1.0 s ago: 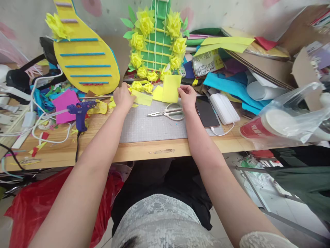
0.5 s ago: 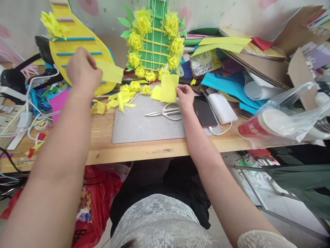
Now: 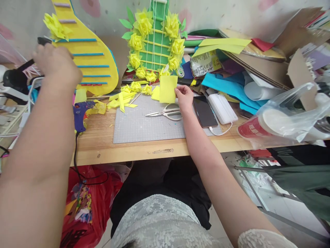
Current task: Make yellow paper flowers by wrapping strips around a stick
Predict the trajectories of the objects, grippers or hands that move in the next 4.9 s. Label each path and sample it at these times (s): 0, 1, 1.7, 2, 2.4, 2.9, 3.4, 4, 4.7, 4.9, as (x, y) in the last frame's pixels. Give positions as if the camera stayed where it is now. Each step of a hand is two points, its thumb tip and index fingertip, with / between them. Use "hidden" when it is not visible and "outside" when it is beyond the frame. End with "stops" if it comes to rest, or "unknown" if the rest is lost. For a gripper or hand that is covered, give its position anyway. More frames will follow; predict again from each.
white-handled scissors: (164, 112) (164, 112) (164, 113) (162, 110) (157, 106) stops
folded yellow paper stack: (168, 89) (152, 97) (133, 90) (130, 87) stops
left hand: (77, 71)/(72, 58) (152, 101)/(152, 98) (133, 93)/(131, 90) (131, 92)/(130, 91) (129, 91)/(131, 90) (129, 90)/(130, 88) stops
right hand: (175, 89)/(176, 89) (158, 99)/(159, 95) (174, 115)/(169, 110) unknown

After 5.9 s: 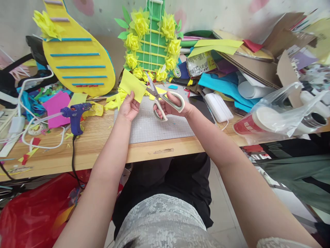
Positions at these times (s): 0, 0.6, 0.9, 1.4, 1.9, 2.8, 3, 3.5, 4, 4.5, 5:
white-handled scissors: (157, 96) (157, 94) (156, 96) (159, 98) (163, 100) (157, 94) (154, 94) (154, 92) (154, 93) (153, 92) (151, 90)
folded yellow paper stack: (133, 85) (135, 86) (135, 87) (136, 88) (138, 88) stops
left hand: (132, 91)/(133, 86) (134, 92)/(135, 87) (134, 93)/(134, 87) (136, 93)/(137, 88) (137, 93)/(138, 88) (140, 95)/(141, 89) (141, 95)/(141, 90) (141, 96)/(141, 90) (140, 96)/(141, 90) (142, 96)/(142, 92) (143, 96)/(143, 94)
right hand: (165, 88)/(156, 109) (166, 85)/(156, 105) (162, 90)/(157, 107) (167, 91)/(159, 111) (170, 91)/(162, 112) (166, 86)/(156, 105) (162, 86)/(153, 105) (160, 84)/(151, 103) (159, 85)/(154, 101) (160, 84)/(151, 102) (159, 82)/(151, 101)

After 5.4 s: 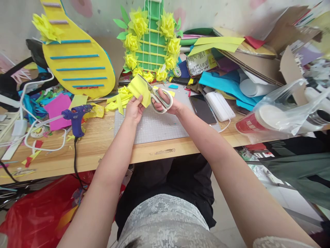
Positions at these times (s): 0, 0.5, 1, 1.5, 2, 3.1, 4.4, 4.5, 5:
white-handled scissors: (153, 92) (153, 91) (157, 92) (157, 93) (158, 93) (175, 72) (168, 98) (168, 98) (166, 101)
folded yellow paper stack: (139, 90) (140, 90) (142, 90) (143, 90) (143, 91) (150, 89) (133, 91) stops
left hand: (142, 96)/(142, 92) (142, 95)/(142, 91) (143, 96)/(143, 91) (144, 96)/(144, 91) (144, 97)/(143, 92) (138, 90)/(144, 91) (132, 92)/(134, 91) stops
right hand: (158, 85)/(153, 101) (157, 85)/(154, 100) (162, 86)/(158, 102) (161, 88)/(157, 103) (161, 89)/(159, 101) (158, 82)/(165, 83) (179, 88)/(169, 111) (179, 88)/(169, 112) (178, 89)/(168, 114)

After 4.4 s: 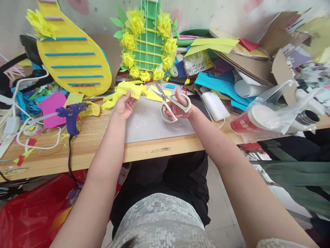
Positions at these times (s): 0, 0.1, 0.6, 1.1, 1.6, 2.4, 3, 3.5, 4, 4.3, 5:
folded yellow paper stack: (129, 90) (130, 90) (131, 89) (137, 88) (140, 89) (140, 90) (140, 89) (147, 93) stops
left hand: (129, 91)/(131, 90) (129, 92)/(131, 90) (130, 92)/(132, 90) (138, 94)/(138, 94) (139, 95)/(139, 95) (140, 95)/(140, 95) (140, 95)/(139, 95) (147, 98)/(146, 98) stops
right hand: (175, 88)/(165, 110) (174, 87)/(165, 111) (174, 88)/(164, 113) (172, 88)/(158, 112) (171, 89)/(162, 111) (170, 92)/(163, 114) (175, 94)/(163, 117) (169, 88)/(158, 109) (167, 86)/(160, 106) (166, 88)/(162, 105) (169, 87)/(161, 108)

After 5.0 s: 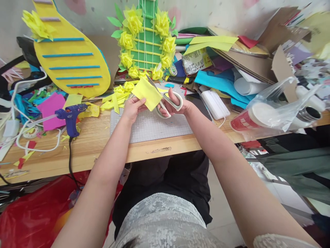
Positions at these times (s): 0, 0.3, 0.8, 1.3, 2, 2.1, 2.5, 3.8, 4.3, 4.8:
white-handled scissors: (161, 95) (161, 94) (164, 90) (173, 85) (168, 81) stops
folded yellow paper stack: (147, 94) (147, 93) (147, 94) (125, 87) (117, 89) (122, 88) (147, 107) (157, 94) stops
thin yellow paper sheet: hidden hidden hidden hidden hidden hidden hidden (160, 87) (162, 80) (152, 98)
left hand: (147, 98)/(146, 99) (147, 98)/(146, 99) (147, 99)/(145, 99) (126, 92)/(126, 93) (119, 95)/(118, 94) (126, 95)/(125, 93) (144, 109)/(146, 106) (141, 101)/(139, 97) (146, 102)/(140, 90) (146, 104)/(147, 99)
right hand: (168, 86)/(160, 108) (165, 85)/(160, 105) (170, 84)/(164, 103) (175, 93)/(179, 91) (177, 84)/(176, 78) (177, 82)/(177, 75) (148, 103)/(147, 94) (169, 85)/(170, 89) (170, 81)/(169, 89) unknown

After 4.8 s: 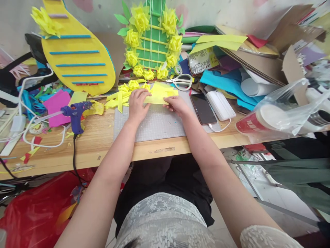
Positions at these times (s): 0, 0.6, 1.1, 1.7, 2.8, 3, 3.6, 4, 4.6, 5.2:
thin yellow paper sheet: (157, 97) (152, 106) (152, 106) (151, 107) (152, 107) (152, 106) (153, 107) (149, 107) (149, 107) (151, 105)
left hand: (150, 103)/(152, 97) (150, 111)/(149, 111) (144, 104)/(142, 102) (145, 106)/(140, 100) (151, 106)/(148, 105) (152, 107)/(148, 104) (153, 109)/(147, 105) (149, 109)/(145, 105) (142, 106)/(145, 100) (148, 107)/(146, 102)

